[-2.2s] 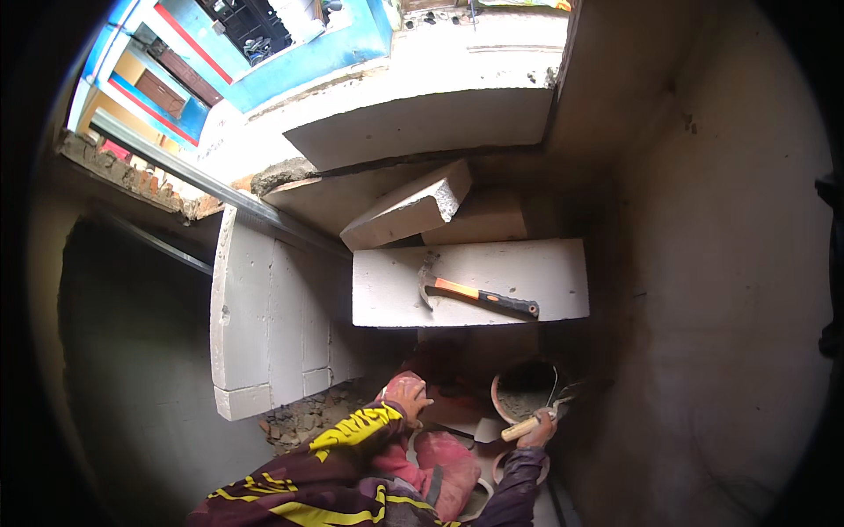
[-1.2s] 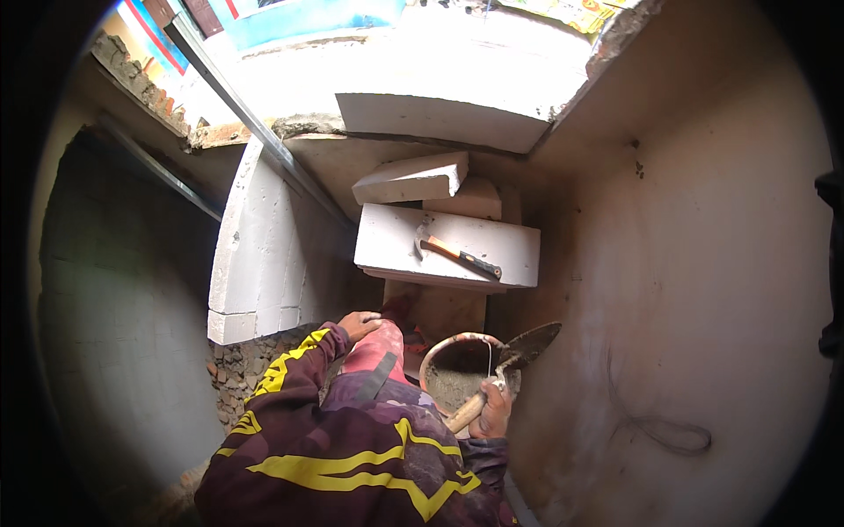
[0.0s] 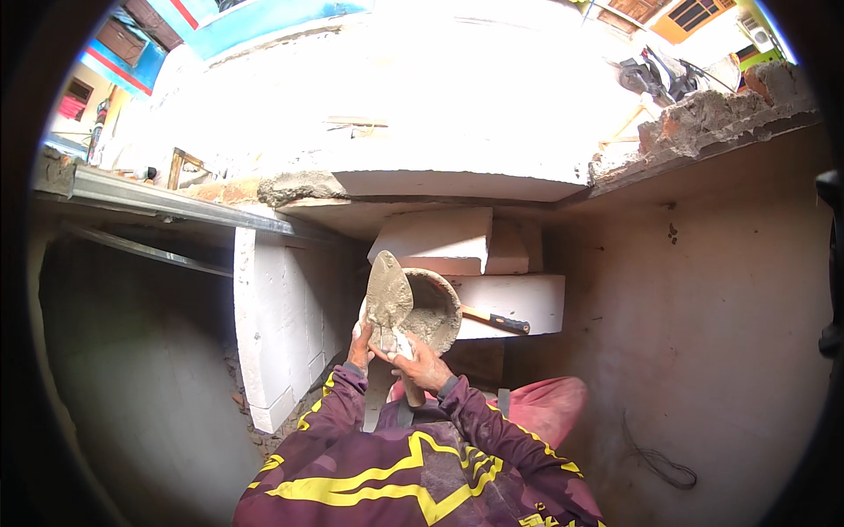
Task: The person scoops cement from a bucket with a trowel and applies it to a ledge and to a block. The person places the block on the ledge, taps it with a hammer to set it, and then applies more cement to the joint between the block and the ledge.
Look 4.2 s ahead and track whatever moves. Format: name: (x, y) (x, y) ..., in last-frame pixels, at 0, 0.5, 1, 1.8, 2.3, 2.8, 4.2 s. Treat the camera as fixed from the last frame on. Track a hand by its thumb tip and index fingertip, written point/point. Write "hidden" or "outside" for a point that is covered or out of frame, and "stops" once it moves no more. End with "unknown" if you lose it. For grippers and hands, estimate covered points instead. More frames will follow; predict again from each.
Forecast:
wooden-handled trowel: (394, 320) (450, 320) (396, 308) (438, 344) (452, 342) (445, 344) (595, 194)
left hand: (367, 321)/(370, 317) (376, 339)/(354, 321) (357, 327)/(370, 323) (384, 324)/(392, 321) (362, 327)/(374, 321) (355, 326)/(368, 321) (352, 330)/(360, 323)
right hand: (392, 357)/(392, 336) (447, 359)/(465, 343) (413, 330)/(417, 327) (444, 363)/(448, 359) (470, 361)/(467, 359) (460, 364)/(462, 348) (606, 196)/(591, 190)

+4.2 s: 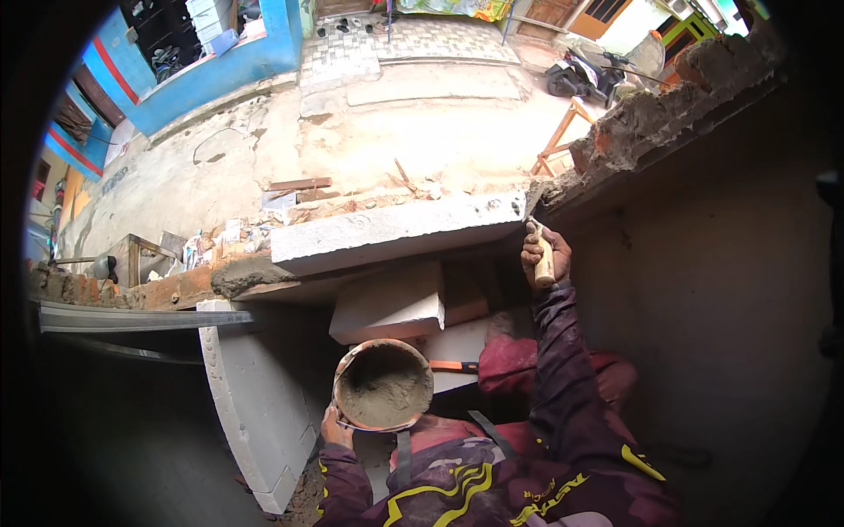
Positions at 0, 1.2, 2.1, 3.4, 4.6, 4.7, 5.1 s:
wooden-handled trowel: (537, 228) (514, 231) (442, 391) (428, 394) (544, 220) (541, 219) (529, 233)
left hand: (330, 407)/(336, 397) (333, 406)/(339, 396) (335, 408)/(341, 400) (347, 397)/(354, 389) (333, 401)/(340, 396) stops
right hand: (549, 227)/(532, 224) (504, 247)/(504, 250) (466, 413)/(470, 400) (453, 411)/(451, 399) (550, 210)/(542, 212) (550, 212)/(541, 214) (530, 236)/(523, 239)

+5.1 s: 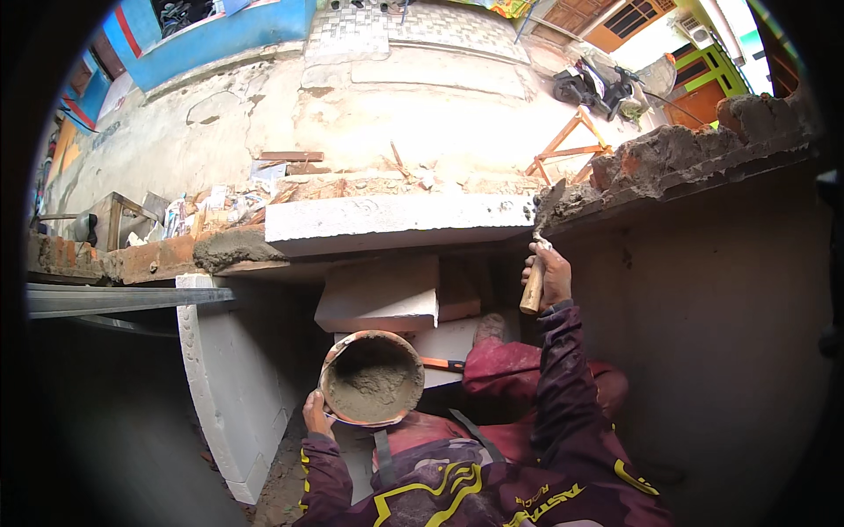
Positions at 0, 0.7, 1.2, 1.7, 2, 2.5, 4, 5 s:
wooden-handled trowel: (539, 241) (526, 249) (528, 233) (562, 219) (515, 279) (399, 367) (563, 234) (522, 258)
orange mortar bucket with wire handle: (372, 378) (371, 378) (372, 375) (369, 375) (370, 375) (391, 371) (368, 372) (369, 371)
left hand: (316, 392)/(323, 386) (316, 390)/(323, 384) (316, 388)/(323, 382) (313, 388)/(317, 383) (315, 388)/(321, 383) (341, 381)/(346, 376) (311, 379)/(318, 374) (312, 378)/(318, 372)
right hand: (541, 244)/(532, 246) (523, 253)/(521, 259) (513, 244)/(518, 252) (563, 214)/(548, 215) (518, 310)/(511, 302) (414, 389)/(415, 384) (569, 224)/(556, 227) (522, 263)/(516, 269)

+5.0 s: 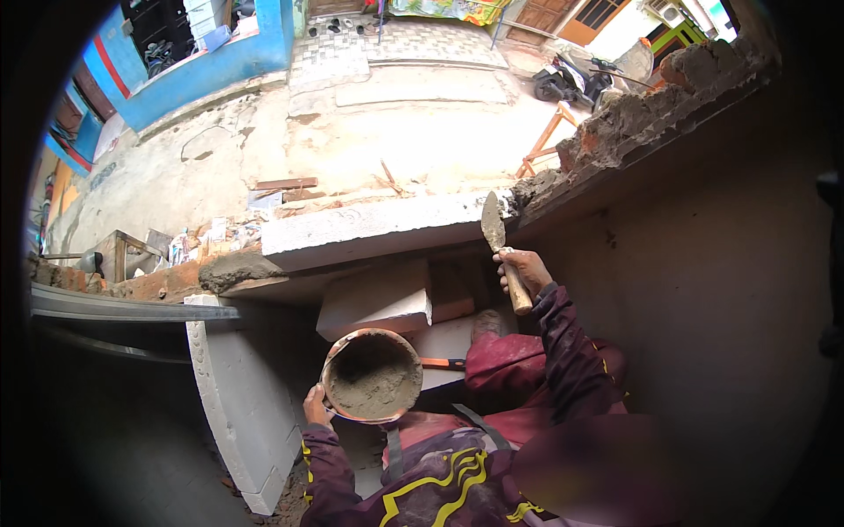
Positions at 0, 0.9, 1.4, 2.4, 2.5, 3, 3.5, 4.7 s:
wooden-handled trowel: (501, 248) (513, 233) (457, 237) (403, 367) (393, 360) (394, 382) (409, 382) (395, 353)
left hand: (317, 385)/(323, 381) (317, 381)/(324, 377) (317, 380)/(324, 375) (323, 380)/(330, 377) (323, 380)/(331, 377) (322, 377)/(329, 373) (317, 378)/(323, 374) (380, 413)/(389, 403)
right hand: (502, 252)/(497, 259) (507, 239)/(506, 247) (476, 258)/(478, 264) (427, 394)/(428, 382) (412, 384)/(414, 379) (427, 395)/(425, 386) (436, 404)/(439, 391) (394, 397)/(389, 389)

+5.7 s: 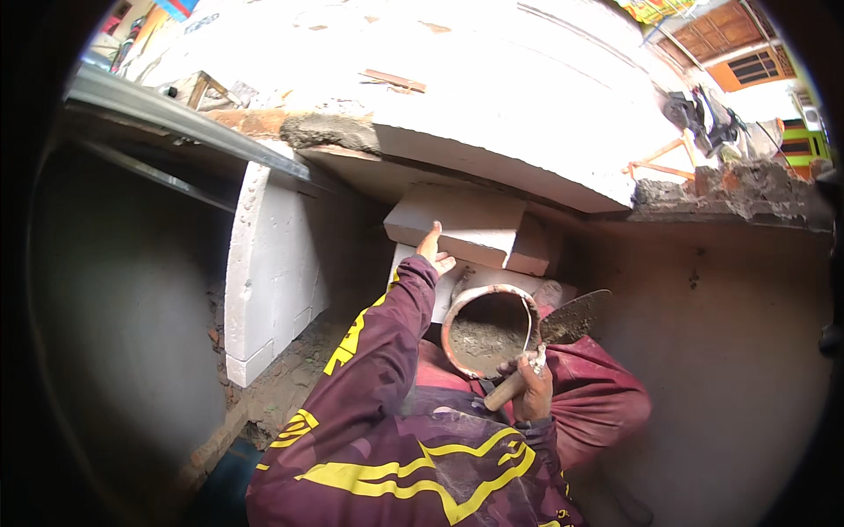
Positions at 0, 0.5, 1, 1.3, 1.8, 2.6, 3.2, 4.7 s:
wooden-handled trowel: (546, 343) (552, 345) (554, 311) (570, 293) (596, 286) (585, 296) (446, 270) (437, 257)
orange mortar bucket with wire handle: (489, 331) (484, 337) (486, 326) (498, 297) (519, 295) (522, 297) stops
cut white concrete block: (455, 225) (461, 220) (439, 238) (396, 283) (395, 320) (397, 302) (387, 291) (415, 282)
left hand: (435, 221)/(430, 239) (452, 217)/(452, 231) (391, 235)/(412, 240) (358, 284)/(378, 287) (379, 315)/(395, 316) (398, 288)/(395, 295) (377, 291)/(371, 305) (377, 266)/(375, 244)
right hand: (522, 359)/(519, 358) (527, 365)/(527, 368) (525, 332)/(525, 334) (539, 311)/(541, 310) (569, 299)/(572, 297) (548, 322)/(570, 312) (452, 311)/(459, 291) (429, 280)/(434, 273)

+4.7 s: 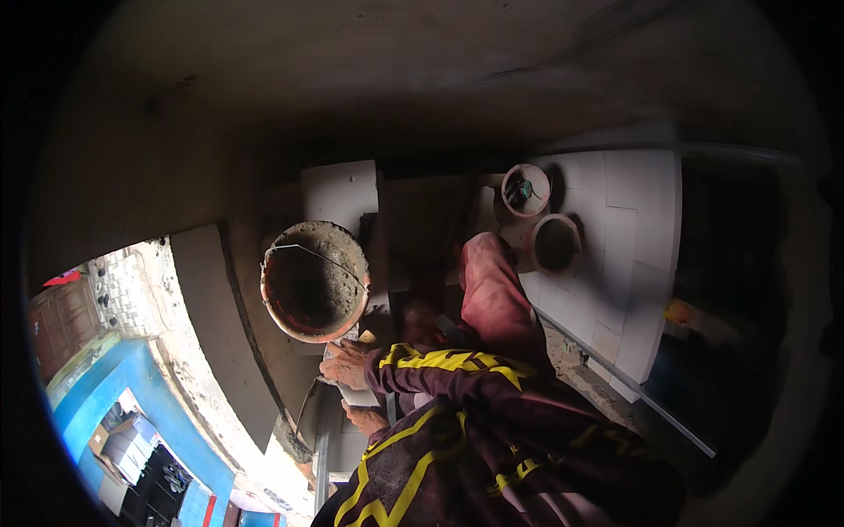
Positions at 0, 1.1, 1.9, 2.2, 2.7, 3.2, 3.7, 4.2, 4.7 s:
wooden-handled trowel: (320, 382) (478, 335) (558, 259) (553, 259) (534, 256) (572, 265) (614, 205) (646, 270) (607, 268)
cut white concrete block: (353, 375) (369, 390) (432, 267) (459, 223) (497, 213) (515, 242) (571, 250) (554, 224) (502, 236)
left hand: (358, 397)/(344, 397) (397, 421)/(356, 420) (447, 321)/(399, 292) (467, 274)/(435, 229) (510, 239)/(481, 206) (510, 226)/(492, 229) (550, 243)/(556, 243) (530, 236)/(531, 226) (507, 235)/(506, 229)
right hand: (343, 378)/(336, 376) (486, 351)/(478, 342) (551, 276)/(552, 276) (548, 274)/(553, 271) (526, 258)/(528, 264) (569, 277)/(565, 275) (617, 227)/(620, 221) (657, 272)/(667, 264) (603, 289)/(603, 289)

